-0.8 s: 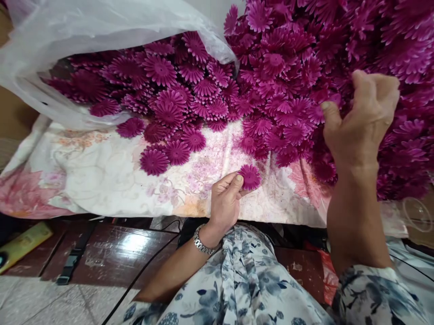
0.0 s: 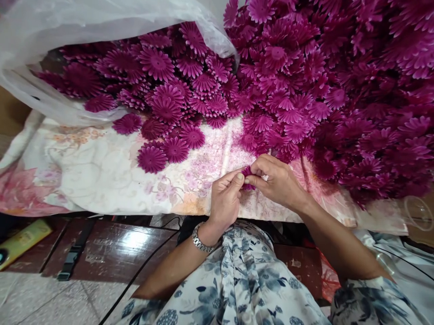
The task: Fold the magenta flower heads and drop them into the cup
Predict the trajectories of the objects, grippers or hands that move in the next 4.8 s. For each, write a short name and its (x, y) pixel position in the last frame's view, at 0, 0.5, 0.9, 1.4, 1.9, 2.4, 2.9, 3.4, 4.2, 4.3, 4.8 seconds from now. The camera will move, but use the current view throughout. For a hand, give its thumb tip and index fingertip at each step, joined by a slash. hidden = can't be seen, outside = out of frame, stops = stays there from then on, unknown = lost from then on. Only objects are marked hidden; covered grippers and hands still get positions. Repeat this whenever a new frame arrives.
thin stack of magenta flower heads: (248, 178) (249, 177) (253, 174) (257, 174) (255, 174) (251, 175) (252, 178) (250, 175) (250, 177) (255, 179) (255, 186)
left hand: (249, 173)/(251, 173) (247, 174)/(250, 177) (252, 174)/(247, 174) (253, 175)/(252, 174) (253, 175)/(249, 174) (248, 176)/(246, 171) (249, 175)/(250, 175) (250, 173)/(251, 177) (256, 180)/(250, 177) (255, 181)/(251, 173) (262, 183)/(255, 182)
right hand: (248, 174)/(255, 180) (310, 124)/(306, 118) outside (402, 204)/(411, 204) outside (289, 180)/(292, 174) (263, 167)/(265, 173) (257, 173)/(262, 174) (258, 181)/(258, 175) (258, 180)/(257, 171) (257, 182)/(259, 183)

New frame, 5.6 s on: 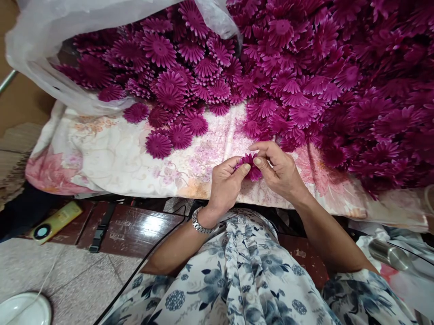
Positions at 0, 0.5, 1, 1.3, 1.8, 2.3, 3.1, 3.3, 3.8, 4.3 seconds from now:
thin stack of magenta flower heads: (251, 166) (245, 164) (244, 160) (244, 160) (245, 162) (252, 164) (268, 158) (261, 161) (246, 156) (252, 162)
left hand: (253, 164)/(253, 164) (249, 162)/(247, 168) (245, 159)/(242, 164) (246, 158)/(244, 167) (248, 160)/(247, 154) (248, 159)/(244, 162) (251, 163)/(251, 166) (259, 163)/(260, 172) (248, 163)/(249, 165) (251, 160)/(250, 170)
right hand: (255, 159)/(249, 152) (245, 164)/(253, 166) (326, 118)/(325, 112) (255, 158)/(259, 158) (252, 163)/(249, 164) (250, 174)/(251, 155) (263, 157)/(275, 167) (255, 160)/(263, 168) (250, 163)/(253, 164) (256, 163)/(257, 166)

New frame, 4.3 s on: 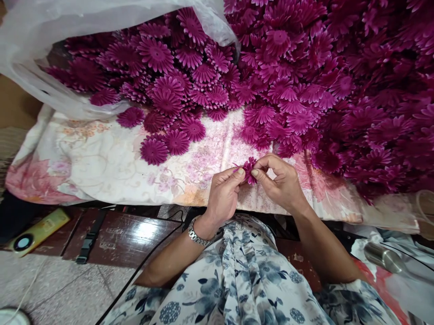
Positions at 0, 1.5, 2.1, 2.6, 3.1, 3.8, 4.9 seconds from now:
thin stack of magenta flower heads: (250, 170) (263, 174) (263, 180) (257, 174) (252, 176) (258, 174) (255, 182)
left hand: (250, 168)/(249, 178) (256, 179)/(256, 183) (260, 181)/(261, 179) (262, 178)/(254, 180) (256, 174)/(249, 175) (259, 177)/(256, 173) (260, 180)/(253, 183)
right hand: (254, 170)/(255, 174) (260, 181)/(262, 174) (264, 177)/(272, 191) (260, 176)/(264, 169) (307, 146)/(312, 131) (261, 173)/(263, 182) (257, 180)/(259, 181)

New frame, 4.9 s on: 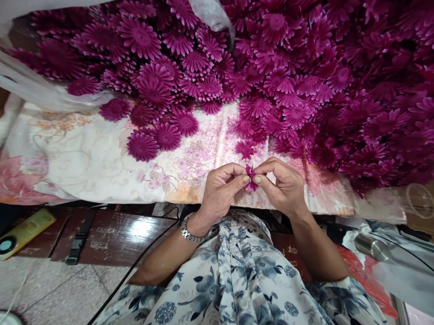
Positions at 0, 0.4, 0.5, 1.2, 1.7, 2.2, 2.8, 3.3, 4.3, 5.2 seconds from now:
thin stack of magenta flower heads: (250, 178) (253, 178) (265, 171) (268, 172) (260, 180) (266, 173) (272, 176) (271, 178) (270, 176) (248, 152)
single magenta flower head: hidden hidden (245, 177) (261, 154) (261, 154) (261, 154) (261, 154) (261, 154) (261, 154) hidden
left hand: (255, 177)/(248, 180) (248, 174)/(243, 180) (243, 172)/(239, 176) (256, 173)/(260, 163) (259, 181)/(259, 187) (260, 179)/(265, 172) (244, 161)/(238, 165) (250, 172)/(260, 169) (247, 168)/(248, 170) (235, 157)/(247, 154)
right hand: (252, 177)/(254, 177) (262, 174)/(261, 177) (270, 170)/(268, 173) (273, 165)/(269, 165) (260, 182)/(258, 180) (262, 170)/(272, 184) (278, 169)/(277, 169) (271, 166)/(277, 179) (277, 169)/(274, 166) (256, 152)/(244, 152)

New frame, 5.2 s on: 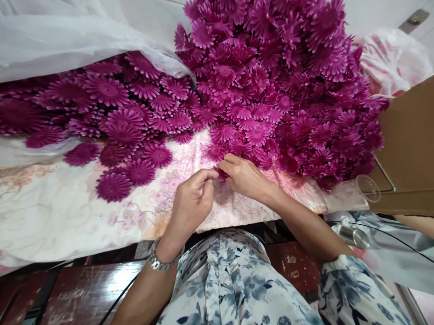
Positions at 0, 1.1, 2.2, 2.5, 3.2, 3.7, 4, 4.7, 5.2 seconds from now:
thick stack of magenta flower heads: (125, 126) (125, 126) (138, 153) (141, 160) (175, 187) hidden hidden hidden hidden
left hand: (209, 182)/(219, 177) (140, 202)/(153, 191) (146, 195)/(158, 193) (147, 194)/(159, 195) (152, 163)/(168, 175) (166, 157)/(186, 183) (183, 152)/(192, 135) (170, 155)/(188, 133) (177, 153)/(191, 132)
right hand: (230, 172)/(220, 174) (146, 152)/(149, 154) (157, 153)/(158, 154) (133, 163)/(134, 161) (185, 197)/(177, 198) (191, 169)/(171, 149) (183, 144)/(167, 125) (183, 162)/(174, 132) (186, 166)/(175, 137)

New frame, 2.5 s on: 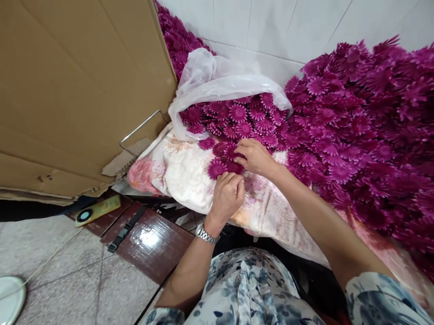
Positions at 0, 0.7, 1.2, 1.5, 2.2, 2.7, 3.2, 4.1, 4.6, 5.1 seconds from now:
thick stack of magenta flower heads: (239, 157) (265, 184) hidden hidden hidden hidden hidden (282, 180) (292, 193) hidden
left hand: (241, 181)/(245, 185) (261, 162)/(269, 174) (281, 162)/(283, 185) (286, 162)/(293, 152) (281, 161)/(292, 150) (285, 161)/(293, 150) (285, 163)/(295, 153) (273, 164)/(291, 167) (294, 181)/(302, 177) (282, 164)/(299, 156)
right hand: (237, 157)/(235, 156) (273, 195)/(266, 192) (302, 176)/(295, 158) (296, 157)/(280, 141) (294, 169)/(283, 146) (293, 173)/(282, 150) (300, 174)/(289, 148) (288, 196)/(286, 186) (309, 181)/(300, 172) (300, 181)/(288, 152)

